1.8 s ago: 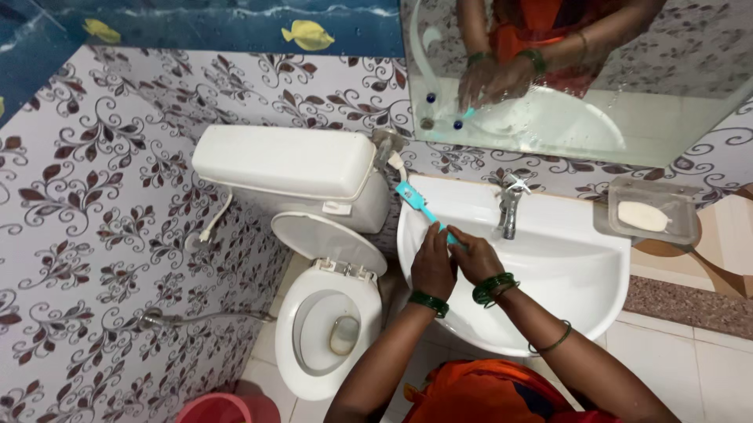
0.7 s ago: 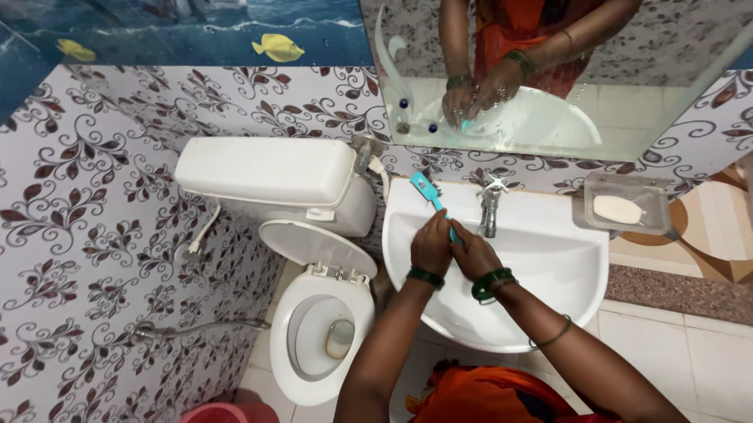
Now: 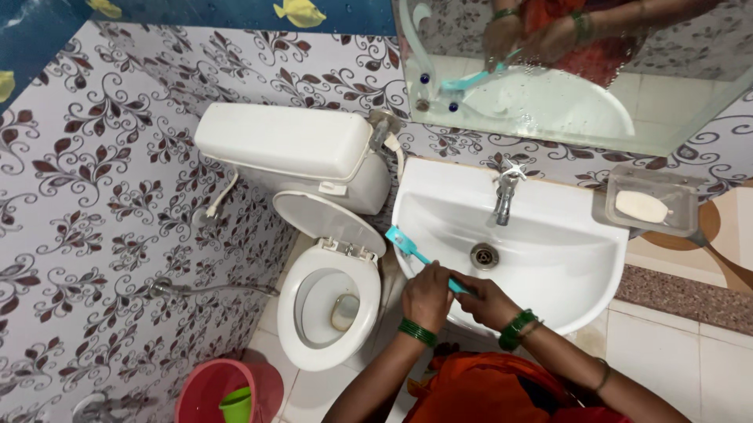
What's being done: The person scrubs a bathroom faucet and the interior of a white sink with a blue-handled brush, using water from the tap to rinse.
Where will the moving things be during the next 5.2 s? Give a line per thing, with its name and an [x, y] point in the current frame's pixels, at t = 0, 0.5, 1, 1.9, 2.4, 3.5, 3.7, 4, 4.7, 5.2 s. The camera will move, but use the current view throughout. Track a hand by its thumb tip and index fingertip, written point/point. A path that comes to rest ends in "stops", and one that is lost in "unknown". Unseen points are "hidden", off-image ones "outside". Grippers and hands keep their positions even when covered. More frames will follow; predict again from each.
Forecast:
blue-handled scrub brush: [419, 255] [419, 234] [425, 255] [424, 218] [430, 252] [433, 257] [458, 287] [484, 289] [564, 311] [473, 284]
left hand: [446, 285]/[444, 271] [444, 258]/[445, 256] [459, 277]/[460, 276] [454, 243]/[455, 242] [460, 276]/[462, 272] [474, 279]/[474, 273] [508, 313]/[506, 300] [538, 316]/[531, 305] [575, 318]/[560, 305] [531, 310]/[524, 299]
right hand: [458, 297]/[447, 271] [456, 267]/[449, 251] [474, 279]/[460, 276] [464, 245]/[465, 254] [469, 272]/[462, 278] [492, 283]/[478, 278] [519, 312]/[510, 305] [540, 317]/[534, 308] [573, 313]/[582, 318] [529, 307]/[528, 300]

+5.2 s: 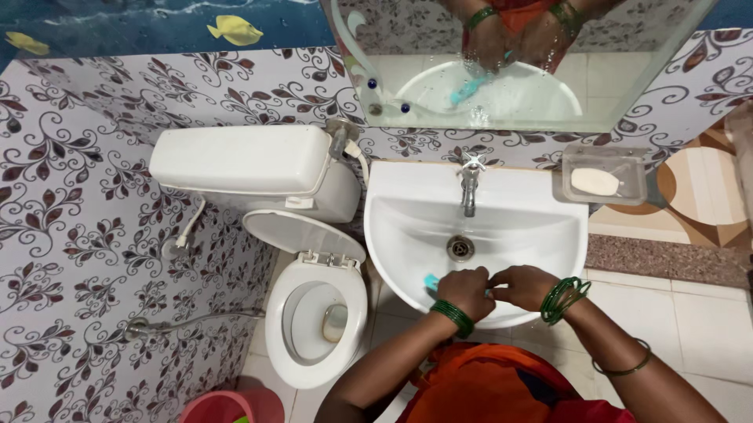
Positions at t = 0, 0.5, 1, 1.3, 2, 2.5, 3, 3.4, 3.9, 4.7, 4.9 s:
blue-handled scrub brush: [433, 283] [438, 284] [445, 276] [451, 270] [471, 239] [436, 265] [475, 245] [455, 252] [425, 246] [430, 252] [436, 273]
left hand: [489, 298]/[482, 288] [493, 297]/[486, 288] [522, 295]/[513, 280] [507, 284]/[499, 276] [515, 258]/[508, 245] [485, 281]/[484, 271] [506, 271]/[503, 261] [488, 272]/[487, 264] [460, 263]/[461, 259] [467, 270]/[468, 265] [476, 293]/[477, 287]
right hand: [487, 296]/[487, 288] [489, 296]/[490, 289] [519, 288]/[522, 288] [508, 281]/[515, 282] [514, 259]/[518, 260] [491, 286]/[486, 276] [510, 272]/[516, 275] [489, 275]/[498, 277] [463, 273]/[471, 275] [470, 275]/[477, 276] [481, 297]/[492, 301]

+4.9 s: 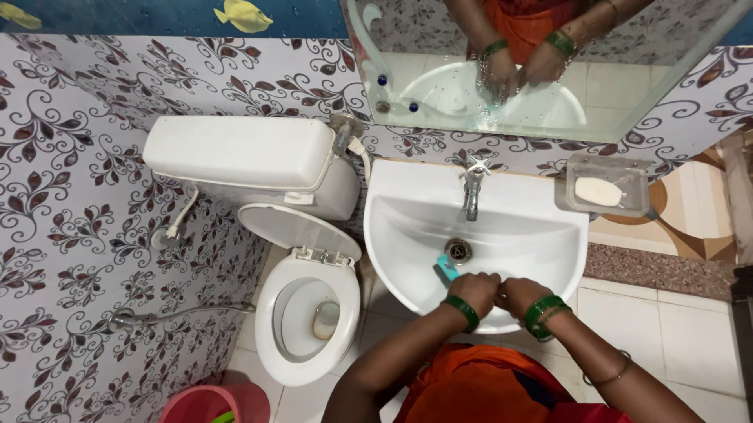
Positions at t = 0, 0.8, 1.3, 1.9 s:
blue-handled scrub brush: [448, 270] [439, 262] [467, 227] [456, 214]
left hand: [488, 292]/[490, 286] [481, 290]/[478, 279] [496, 253]/[497, 250] [477, 250]/[478, 238]
right hand: [493, 297]/[503, 301] [483, 296]/[484, 293] [509, 273]/[504, 255] [486, 273]/[482, 243]

